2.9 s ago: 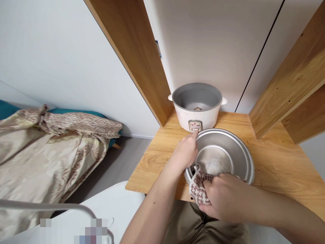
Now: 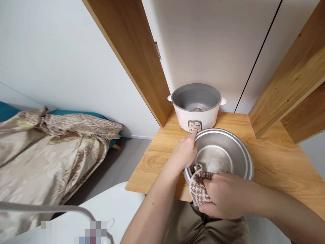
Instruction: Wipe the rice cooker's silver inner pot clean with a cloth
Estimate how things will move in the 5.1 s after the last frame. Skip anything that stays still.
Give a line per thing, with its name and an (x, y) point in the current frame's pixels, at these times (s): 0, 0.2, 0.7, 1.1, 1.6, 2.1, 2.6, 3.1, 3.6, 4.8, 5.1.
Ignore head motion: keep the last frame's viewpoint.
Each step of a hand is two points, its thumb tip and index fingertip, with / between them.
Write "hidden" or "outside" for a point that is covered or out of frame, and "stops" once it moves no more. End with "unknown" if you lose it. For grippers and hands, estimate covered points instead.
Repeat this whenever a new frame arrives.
right hand: (200, 208)/(208, 197) (199, 210)/(211, 197) (199, 209)/(209, 197) (200, 207)/(208, 198) (200, 207)/(211, 197) (200, 209)/(210, 198) (201, 210)/(210, 200) (202, 209)/(211, 200) (202, 211)/(212, 200) (211, 212)/(216, 200) (210, 214)/(217, 199)

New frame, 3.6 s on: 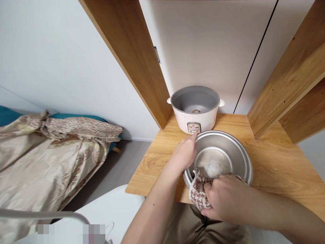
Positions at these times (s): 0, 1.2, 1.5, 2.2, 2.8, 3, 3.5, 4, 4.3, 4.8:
right hand: (201, 212)/(212, 201) (210, 214)/(216, 202) (209, 215)/(216, 200) (209, 216)/(216, 200) (209, 210)/(214, 200) (210, 215)/(215, 200) (212, 215)/(215, 201) (211, 214)/(216, 201) (208, 211)/(216, 201) (210, 213)/(217, 199)

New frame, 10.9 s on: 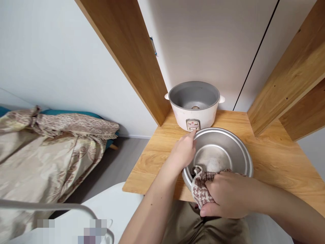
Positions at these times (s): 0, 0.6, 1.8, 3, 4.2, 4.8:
right hand: (199, 216)/(210, 199) (205, 216)/(209, 203) (198, 214)/(210, 204) (198, 216)/(212, 205) (202, 218)/(212, 206) (201, 209)/(207, 200)

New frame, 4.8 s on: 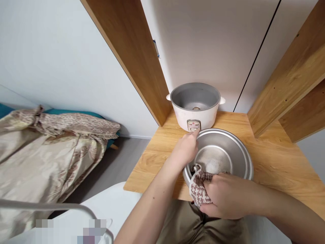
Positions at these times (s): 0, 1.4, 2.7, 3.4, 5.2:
left hand: (195, 142)/(199, 131) (188, 147)/(197, 130) (191, 145)/(199, 130) (191, 145)/(199, 130) (195, 148)/(194, 133)

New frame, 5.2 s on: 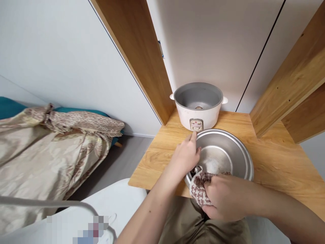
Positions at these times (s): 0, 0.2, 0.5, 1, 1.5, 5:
left hand: (197, 146)/(196, 131) (190, 147)/(196, 132) (189, 147)/(196, 132) (189, 146)/(196, 132) (190, 146)/(196, 132) (195, 141)/(202, 130)

